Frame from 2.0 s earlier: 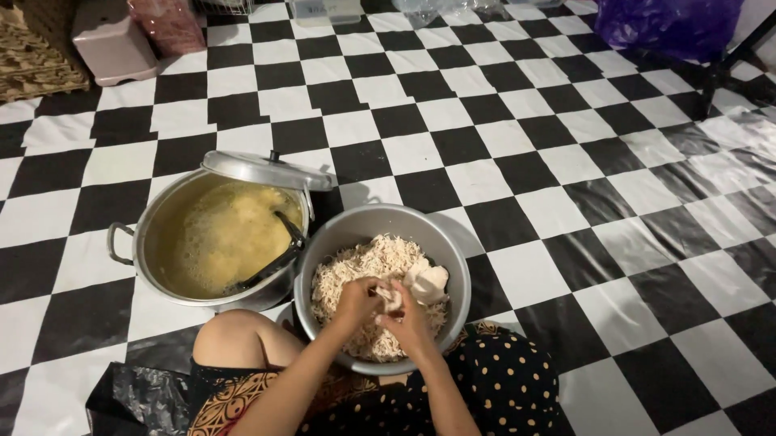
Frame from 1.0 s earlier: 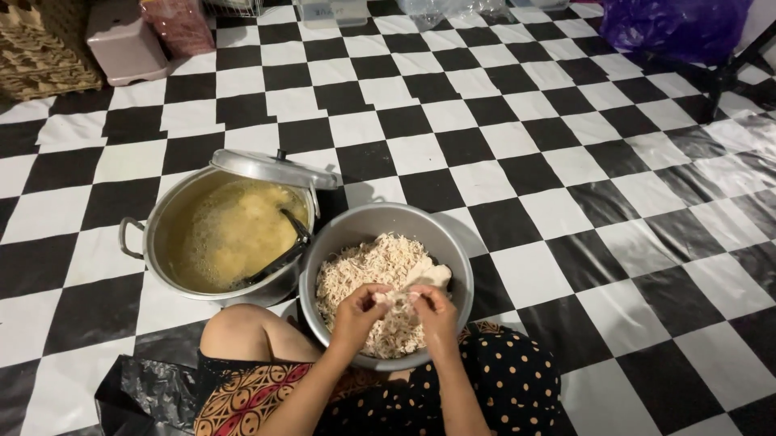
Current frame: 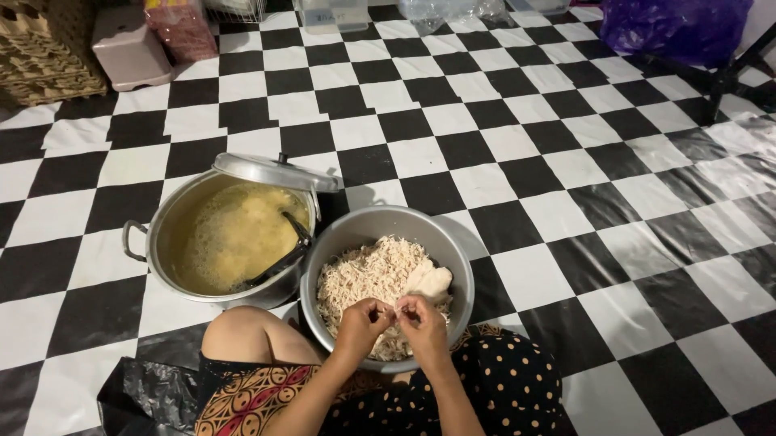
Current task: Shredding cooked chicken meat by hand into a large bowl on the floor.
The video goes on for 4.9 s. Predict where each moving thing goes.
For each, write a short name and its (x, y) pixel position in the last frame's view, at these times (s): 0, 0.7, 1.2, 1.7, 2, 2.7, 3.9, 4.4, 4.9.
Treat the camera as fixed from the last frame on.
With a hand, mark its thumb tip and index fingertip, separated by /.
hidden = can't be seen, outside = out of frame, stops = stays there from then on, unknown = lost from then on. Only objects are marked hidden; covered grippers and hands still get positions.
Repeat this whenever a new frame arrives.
left hand: (390, 316)/(389, 317) (383, 312)/(388, 301) (390, 324)/(382, 288) (388, 322)/(389, 306) (385, 315)/(390, 302) (384, 318)/(384, 299) (388, 318)/(390, 306) stops

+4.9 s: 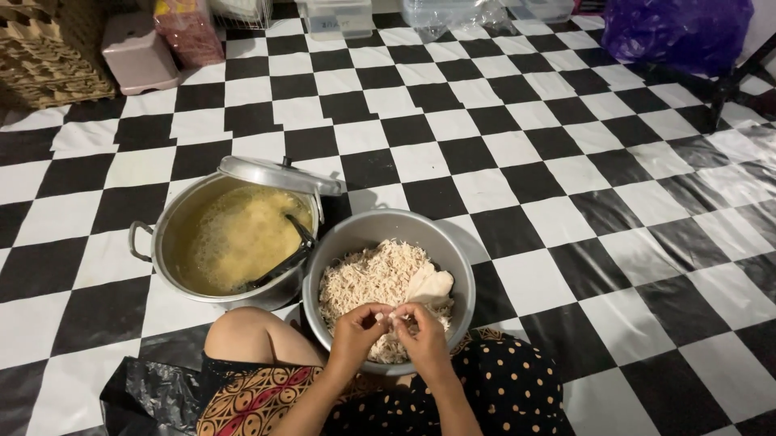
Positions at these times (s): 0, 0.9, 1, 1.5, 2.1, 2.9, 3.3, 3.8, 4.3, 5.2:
small piece of cooked chicken: (388, 316) (391, 314) (391, 313) (390, 312) (388, 314) (391, 318) (390, 317) (390, 317) (392, 318) (432, 308)
left hand: (389, 323)/(390, 312) (386, 321)/(385, 296) (387, 323)/(386, 295) (383, 318)/(385, 303) (384, 321)/(390, 306) (388, 326)/(389, 317) (387, 321)/(391, 312) (383, 318)/(387, 311) (385, 325)/(389, 316) (394, 334)/(394, 324)
right hand: (396, 326)/(395, 317) (398, 326)/(397, 314) (400, 325)/(399, 313) (402, 320)/(395, 309) (411, 316)/(406, 305) (395, 330)/(394, 315) (396, 326)/(397, 318) (397, 323)/(395, 314) (393, 327)/(395, 315) (435, 312)/(427, 304)

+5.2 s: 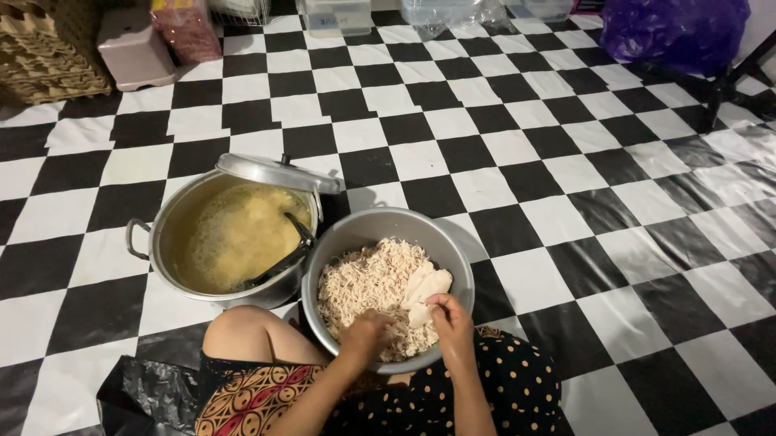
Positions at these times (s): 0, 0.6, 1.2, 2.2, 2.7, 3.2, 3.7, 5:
small piece of cooked chicken: (430, 306) (397, 316) (400, 317) (396, 313) (403, 295) (403, 279) (390, 278) (398, 281)
left hand: (393, 333)/(393, 323) (384, 324)/(383, 321) (386, 325)/(383, 322) (392, 318)/(385, 322) (380, 299)/(376, 296) (365, 298)/(386, 299) (373, 279)/(382, 278) (383, 296)/(384, 290)
right hand: (433, 311)/(426, 302) (414, 322)/(406, 312) (406, 325)/(405, 316) (401, 322)/(401, 315) (425, 294)/(421, 288) (398, 281)/(396, 273) (398, 284)/(395, 282) (409, 286)/(406, 280)

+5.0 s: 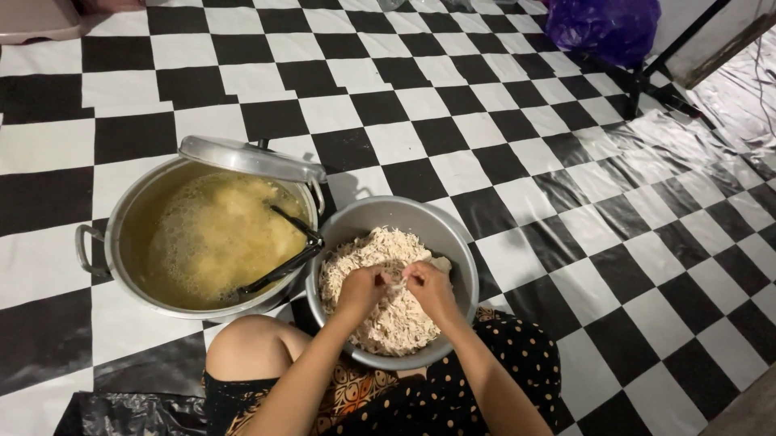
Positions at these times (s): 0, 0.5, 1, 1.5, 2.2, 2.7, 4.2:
small piece of cooked chicken: (399, 277) (410, 290) (409, 294) (400, 290) (424, 280) (411, 295) (409, 298)
left hand: (386, 294)/(386, 287) (397, 308)/(396, 303) (401, 327)/(394, 315) (388, 297)/(393, 283) (399, 316)/(401, 308) (397, 307)/(397, 303) (405, 311)/(403, 307)
right hand: (408, 281)/(405, 275) (419, 296)/(412, 287) (410, 297)/(404, 294) (417, 304)/(407, 294) (413, 275)/(410, 270) (416, 298)/(409, 296) (420, 294)/(416, 286)

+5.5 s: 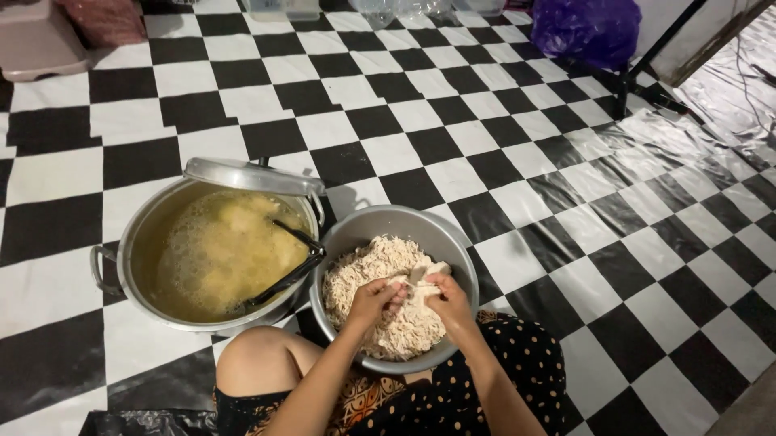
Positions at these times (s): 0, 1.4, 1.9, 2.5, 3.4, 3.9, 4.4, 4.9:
pale chunk of cooked chicken: (423, 294) (406, 320) stops
right hand: (426, 298)/(426, 280) (408, 293)/(407, 284) (409, 292)/(406, 283) (423, 286)/(416, 280) (433, 283)/(423, 276) (430, 285)/(420, 277) (426, 287)/(417, 279) (422, 288)/(414, 278)

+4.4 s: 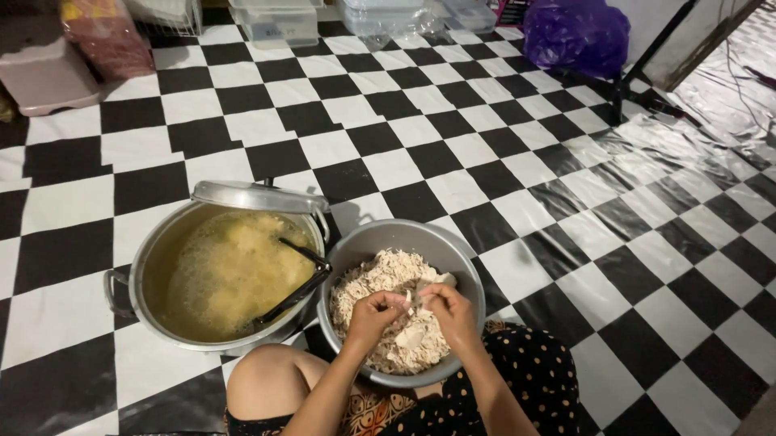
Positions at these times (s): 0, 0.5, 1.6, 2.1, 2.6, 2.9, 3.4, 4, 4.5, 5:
pale chunk of cooked chicken: (411, 335) (411, 335) (411, 335) (411, 335) (423, 323) (425, 316) (421, 314) (418, 311) (414, 308) (416, 304)
thin strip of cooked chicken: (410, 298) (410, 299) (416, 309) (442, 308) hidden hidden hidden hidden hidden hidden
left hand: (404, 312)/(406, 302) (406, 308)/(407, 301) (406, 317)/(402, 281) (413, 338)/(412, 330) (411, 334)/(413, 328) (408, 320)/(412, 312) (409, 311)/(412, 308) (415, 318)/(413, 307) (412, 319)/(412, 322) (406, 317)/(408, 314)
right hand: (431, 302)/(422, 295) (427, 303)/(418, 294) (416, 314)/(410, 302) (439, 309)/(436, 302) (424, 337)/(416, 318) (427, 332)/(425, 311) (427, 325)/(423, 310) (424, 315)/(423, 304) (427, 312)/(426, 298) (432, 307)/(427, 298)

